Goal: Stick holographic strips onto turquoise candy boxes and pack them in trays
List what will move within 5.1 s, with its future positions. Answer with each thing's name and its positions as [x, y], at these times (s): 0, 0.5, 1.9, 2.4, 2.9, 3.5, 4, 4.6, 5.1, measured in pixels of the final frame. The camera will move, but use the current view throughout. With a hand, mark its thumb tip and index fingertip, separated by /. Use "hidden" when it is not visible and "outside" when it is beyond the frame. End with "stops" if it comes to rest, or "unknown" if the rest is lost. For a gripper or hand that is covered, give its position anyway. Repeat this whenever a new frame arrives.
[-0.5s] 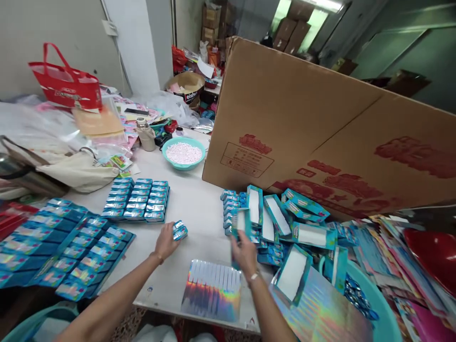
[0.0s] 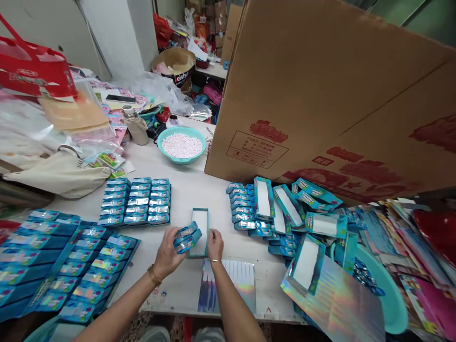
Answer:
small turquoise candy box: [185, 233] [200, 240] [195, 251] [193, 248] [193, 255] [202, 250] stops
small turquoise candy box: [188, 242] [199, 249] [197, 262] [199, 263] [198, 264] [202, 262] stops
turquoise display tray: [199, 231] [197, 230] [194, 237] [192, 240] [192, 241] [205, 236] stops
bunch of four turquoise candy boxes: [243, 215] [243, 215] [243, 215] [243, 215] [243, 215] [243, 215] [242, 214] [239, 220] [235, 227]
left hand: [186, 248]/[182, 229] [194, 252]/[200, 234] [197, 260]/[191, 237] [198, 260]/[186, 239] [198, 262]/[195, 241] [188, 259]/[192, 236] [238, 219]/[237, 202] [244, 206]/[240, 205] [233, 209]/[235, 210]
right hand: [209, 230]/[207, 229] [206, 230]/[205, 227] [194, 259]/[194, 248] [200, 238]/[203, 234] [199, 237]/[207, 247] [244, 237]/[247, 229] [249, 221]/[244, 210] [241, 232]/[241, 217] [231, 242]/[253, 225]

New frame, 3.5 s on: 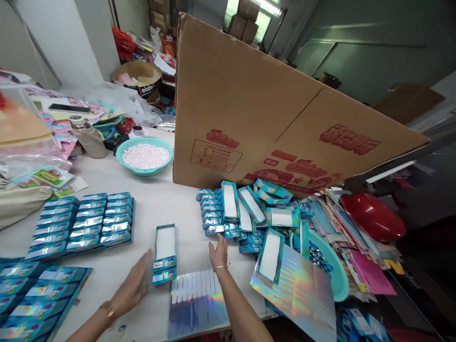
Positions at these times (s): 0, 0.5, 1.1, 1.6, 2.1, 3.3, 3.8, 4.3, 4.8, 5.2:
small turquoise candy box: [165, 263] [165, 263] [165, 263] [165, 263] [165, 263] [165, 263] [165, 263] [165, 263] [157, 271] [78, 340]
small turquoise candy box: [165, 276] [165, 276] [165, 276] [165, 276] [165, 276] [165, 276] [165, 276] [165, 276] [161, 284] outside
turquoise display tray: [165, 251] [165, 251] [165, 251] [165, 251] [165, 251] [165, 251] [165, 251] [165, 255] [158, 259] [89, 313]
bunch of four turquoise candy boxes: [212, 220] [213, 219] [210, 226] [206, 233] [197, 229] [160, 242] [162, 242] [164, 243] [160, 245] [99, 291]
left hand: [151, 278]/[155, 251] [207, 225]/[205, 208] [211, 211]/[209, 210] [201, 216]/[204, 216] [193, 213]/[195, 214] [154, 227]/[159, 225] [157, 226]/[161, 224] [158, 227]/[160, 224] [142, 255]/[150, 251] [92, 308]/[94, 303]
right hand: [213, 242]/[216, 233] [218, 225]/[213, 215] [211, 238]/[210, 222] [201, 250]/[222, 229] [193, 248]/[208, 220] unknown

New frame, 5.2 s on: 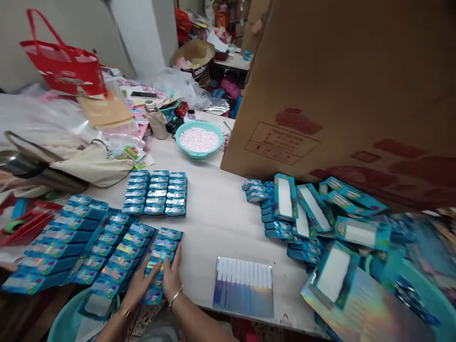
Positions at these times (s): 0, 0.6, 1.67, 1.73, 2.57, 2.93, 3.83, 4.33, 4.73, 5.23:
empty turquoise display tray: hidden hidden [211, 230] [209, 233] [202, 255] stops
bunch of three turquoise candy boxes: [254, 190] [254, 190] [258, 187] [256, 187] [220, 206] stops
empty turquoise display tray: [285, 197] [285, 197] [285, 197] [285, 197] [285, 197] [283, 202] [416, 274] [405, 272] stops
empty turquoise display tray: [315, 208] [315, 208] [315, 208] [315, 208] [315, 208] [315, 208] [298, 205] [311, 202] [394, 241] [394, 241]
left hand: [161, 262]/[160, 257] [243, 246]/[234, 234] [199, 245]/[197, 242] [197, 248]/[195, 244] unknown
right hand: [167, 256]/[179, 243] [294, 287]/[285, 280] [257, 212]/[254, 187] [258, 205]/[250, 183] [243, 214]/[251, 192] [287, 223]/[290, 224] [426, 297]/[421, 297] outside/[443, 318] [362, 323]/[349, 312] [275, 284]/[277, 282]

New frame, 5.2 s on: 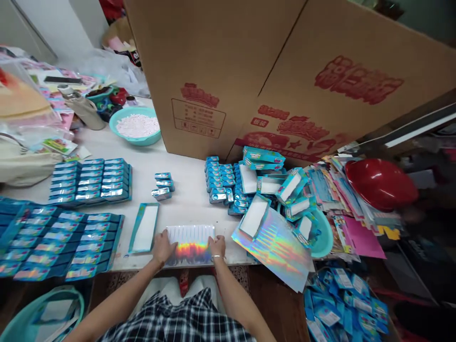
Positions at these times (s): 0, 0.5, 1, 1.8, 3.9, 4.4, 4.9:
long row of turquoise candy boxes: [214, 180] [214, 180] [214, 180] [213, 180] [178, 193] stops
short row of turquoise candy boxes: [227, 177] [227, 177] [227, 177] [227, 177] [221, 192] [211, 197] [211, 197]
left hand: [176, 241]/[168, 230] [198, 217]/[190, 202] [218, 201]/[206, 183] [219, 201]/[204, 186] unknown
right hand: [212, 238]/[216, 236] [225, 204]/[230, 194] [230, 199]/[227, 189] [211, 159]/[213, 154] [216, 175]/[219, 179] [215, 187]/[216, 182] [204, 245]/[205, 241]

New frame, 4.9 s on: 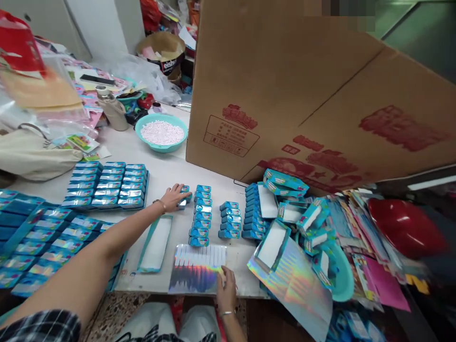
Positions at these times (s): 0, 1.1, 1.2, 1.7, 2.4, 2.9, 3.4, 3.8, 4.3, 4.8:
holographic sticker strip sheet: [198, 269] [196, 267] [198, 267] [257, 299] [280, 294] outside [279, 314] [263, 328] [258, 337] [263, 331]
bunch of three turquoise candy boxes: [183, 196] [176, 192] [177, 191] [170, 193] stops
left hand: [179, 208]/[191, 193] [178, 201]/[188, 184] [180, 201]/[185, 181] [206, 271]/[205, 261] [253, 283]/[254, 241] unknown
right hand: [221, 272]/[221, 267] [225, 267]/[225, 271] [228, 272]/[227, 276] [303, 340]/[300, 341] outside/[351, 339] outside [315, 313]/[323, 301] [307, 314]/[305, 289] [297, 317]/[291, 295] [298, 327]/[316, 307]

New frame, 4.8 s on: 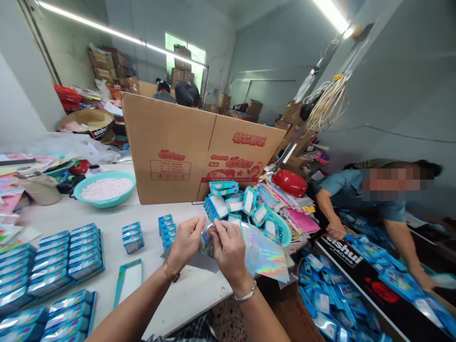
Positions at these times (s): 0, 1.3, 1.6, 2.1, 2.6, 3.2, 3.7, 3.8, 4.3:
holographic sticker strip sheet: [203, 249] [207, 242] [207, 241] [192, 251] [182, 259] [176, 259] [183, 260] [183, 260] [184, 250]
left hand: [207, 218]/[200, 234] [206, 212]/[208, 224] [206, 212]/[210, 221] [193, 220]/[194, 232] [179, 226]/[182, 236] [171, 232]/[176, 241] [178, 231]/[184, 237] [178, 230]/[184, 237] [179, 230]/[181, 244]
right hand: [214, 234]/[214, 218] [221, 232]/[216, 217] [219, 230]/[214, 217] [204, 237]/[199, 226] [192, 240]/[187, 230] [185, 244]/[181, 236] [192, 241]/[185, 236] [192, 240]/[185, 238] [189, 237]/[191, 216]

